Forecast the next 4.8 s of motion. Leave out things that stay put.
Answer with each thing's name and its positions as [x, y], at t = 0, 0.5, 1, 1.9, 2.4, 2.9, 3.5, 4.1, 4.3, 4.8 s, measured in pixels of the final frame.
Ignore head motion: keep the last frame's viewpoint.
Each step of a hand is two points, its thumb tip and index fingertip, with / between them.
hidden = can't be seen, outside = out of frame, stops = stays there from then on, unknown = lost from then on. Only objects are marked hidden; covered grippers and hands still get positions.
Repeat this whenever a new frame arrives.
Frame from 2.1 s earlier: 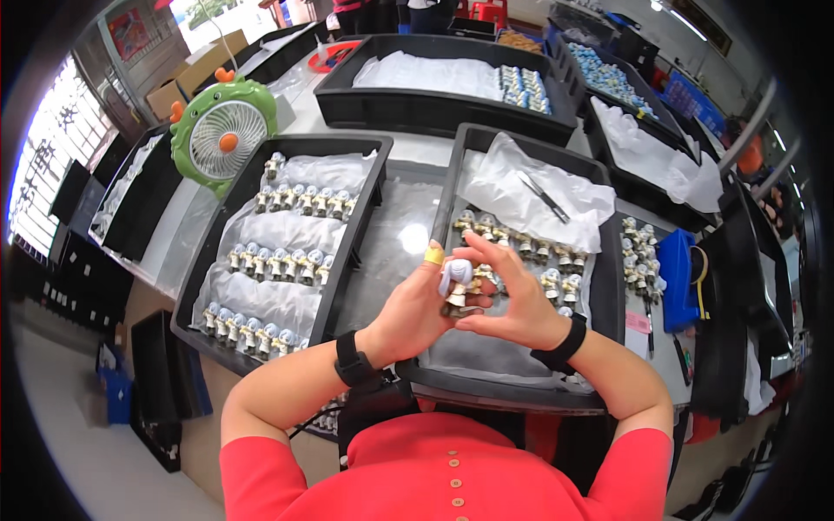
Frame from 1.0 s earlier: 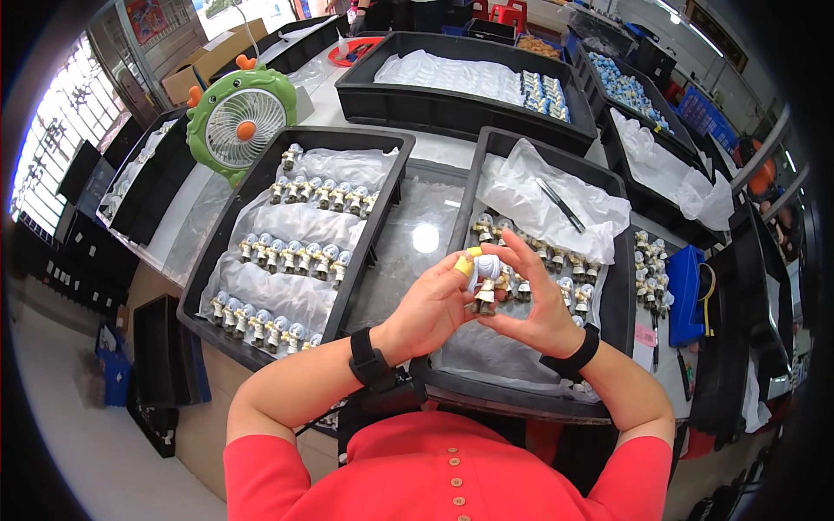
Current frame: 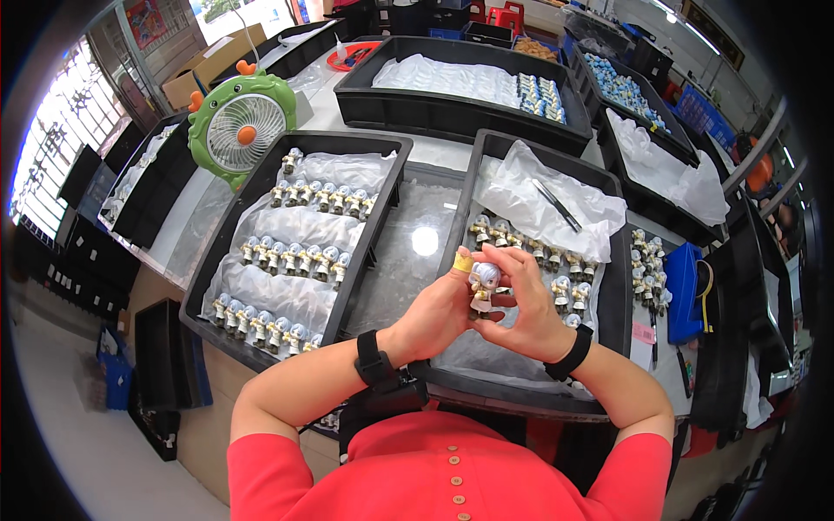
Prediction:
small white-haired figurine in white and gold: [483, 288] [489, 282] [489, 279] [488, 281] [490, 282] [489, 283] [491, 277] [498, 269] [492, 278] [249, 205]
left hand: [459, 246]/[506, 261] [462, 250]/[504, 264] [478, 269]/[494, 254] [475, 266]/[495, 260] [475, 263]/[499, 260] [470, 258]/[500, 261] [465, 251]/[496, 246] [501, 277]/[501, 241] [506, 285]/[501, 249] [270, 205]/[270, 172]
right hand: [477, 322]/[486, 247] [479, 319]/[491, 250] [484, 318]/[488, 246] [485, 318]/[490, 247] [482, 318]/[495, 245] [482, 320]/[498, 251] [495, 307]/[498, 247] [494, 306]/[513, 242] [497, 316]/[516, 246] [512, 289]/[530, 223]

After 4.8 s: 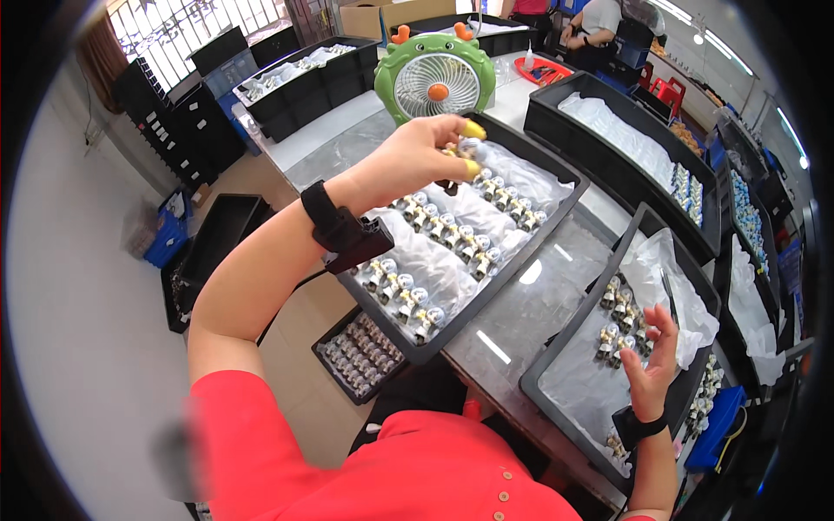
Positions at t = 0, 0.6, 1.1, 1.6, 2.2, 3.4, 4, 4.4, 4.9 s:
small white-haired figurine in white and gold: [456, 162] [467, 142] [479, 145] stops
left hand: [479, 174]/[482, 143] [460, 146]/[460, 136] [475, 143]/[476, 136] [476, 146]/[475, 132] [527, 203]/[533, 198] outside [615, 368]/[615, 374] [614, 354]/[613, 357] [610, 361]/[613, 363]
right hand: [623, 352]/[659, 305] [624, 346]/[650, 308] [628, 354]/[646, 321] [626, 357]/[641, 326] [617, 353]/[624, 332] [608, 345]/[610, 332] [620, 333]/[621, 322] [611, 340]/[611, 330] [606, 341]/[606, 333]

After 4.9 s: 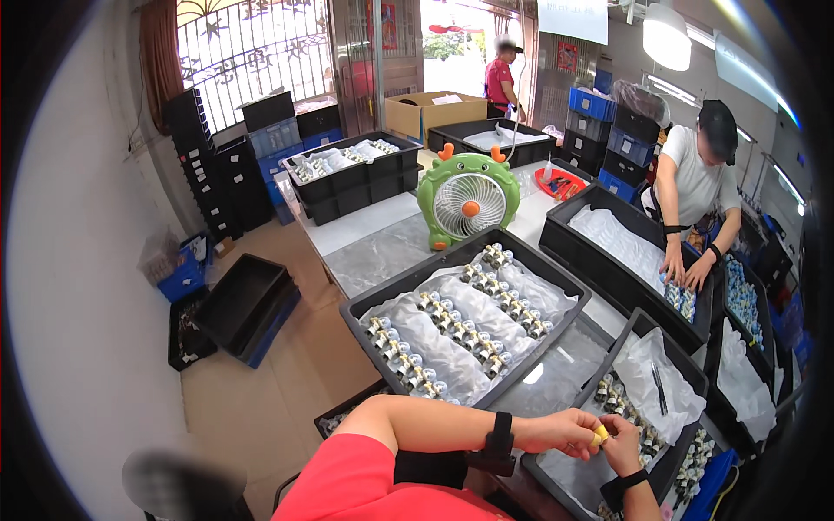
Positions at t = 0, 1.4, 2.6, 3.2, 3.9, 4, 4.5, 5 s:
left hand: [598, 441]/[602, 442] [595, 450]/[599, 451] [595, 452]/[599, 453] [593, 455]/[600, 454] [594, 455]/[598, 456] [593, 455]/[597, 456] [589, 459]/[594, 459] [587, 463]/[595, 460]
right hand: [598, 428]/[598, 421] [586, 436]/[589, 429] stops

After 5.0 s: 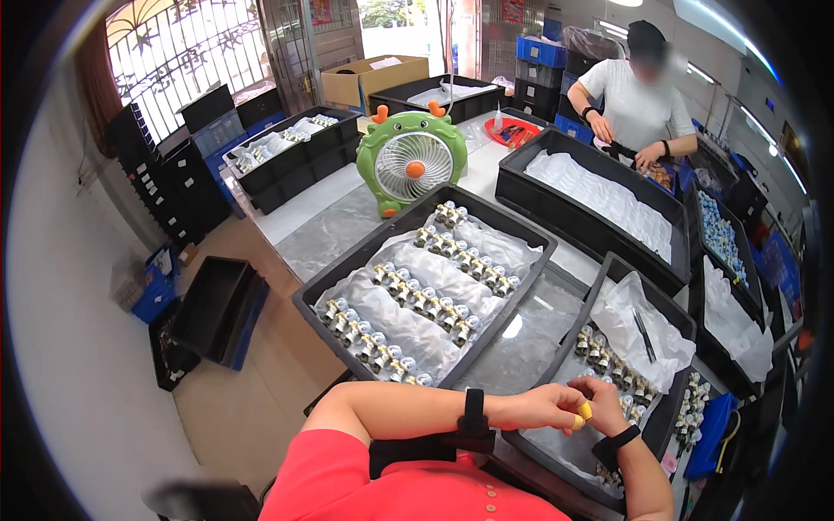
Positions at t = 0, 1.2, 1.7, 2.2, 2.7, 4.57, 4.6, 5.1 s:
right hand: [574, 394]/[572, 385] [573, 395]/[572, 387] [573, 397]/[571, 388] [570, 397]/[569, 387] [567, 396]/[566, 386] [624, 354]/[627, 346] [622, 352]/[626, 344] [628, 327]/[630, 322]

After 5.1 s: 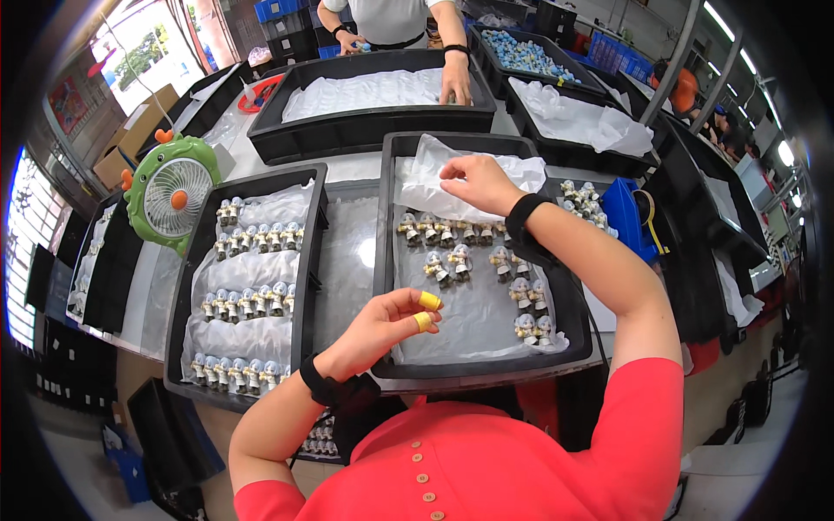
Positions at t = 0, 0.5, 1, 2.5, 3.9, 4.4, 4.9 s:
small white-haired figurine in white and gold: [502, 264] [500, 265] [418, 265] [396, 271] [391, 274] [395, 261] [399, 263]
left hand: [429, 318]/[439, 308] [424, 311]/[435, 300] [411, 288]/[413, 263] [390, 273]/[397, 246] [378, 263]/[408, 244] [377, 266]/[391, 243] [377, 265]/[395, 251]
right hand: [445, 190]/[446, 183] [505, 283]/[493, 253] [437, 293]/[411, 235] [411, 308]/[400, 230] [410, 317]/[399, 228] [420, 286]/[403, 241] [425, 280]/[414, 243]

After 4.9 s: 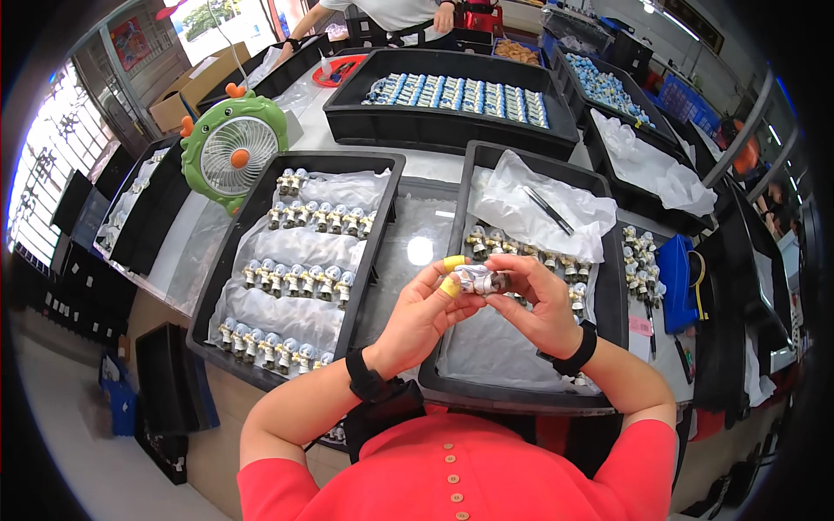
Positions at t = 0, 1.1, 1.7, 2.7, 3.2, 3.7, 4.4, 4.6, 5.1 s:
small white-haired figurine in white and gold: [478, 280] [477, 322] [688, 446] hidden hidden hidden hidden hidden hidden
small white-haired figurine in white and gold: hidden hidden [572, 331] [572, 331] [567, 323] [552, 332] [490, 297] [491, 297] [486, 293]
left hand: [451, 275]/[468, 264] [463, 299]/[476, 314] [476, 325]/[486, 321] [489, 343]/[497, 338] [497, 349]/[506, 342] [495, 342]/[502, 317] [482, 304]/[485, 273] [482, 302]/[484, 274] [468, 288]/[473, 266]
right hand: [494, 300]/[493, 262] [504, 328]/[498, 314] [680, 452]/[686, 448] [672, 412]/[671, 409] [570, 336]/[569, 318] [557, 335]/[547, 312] [488, 315]/[496, 276] [489, 316]/[497, 279] [485, 333]/[485, 264]

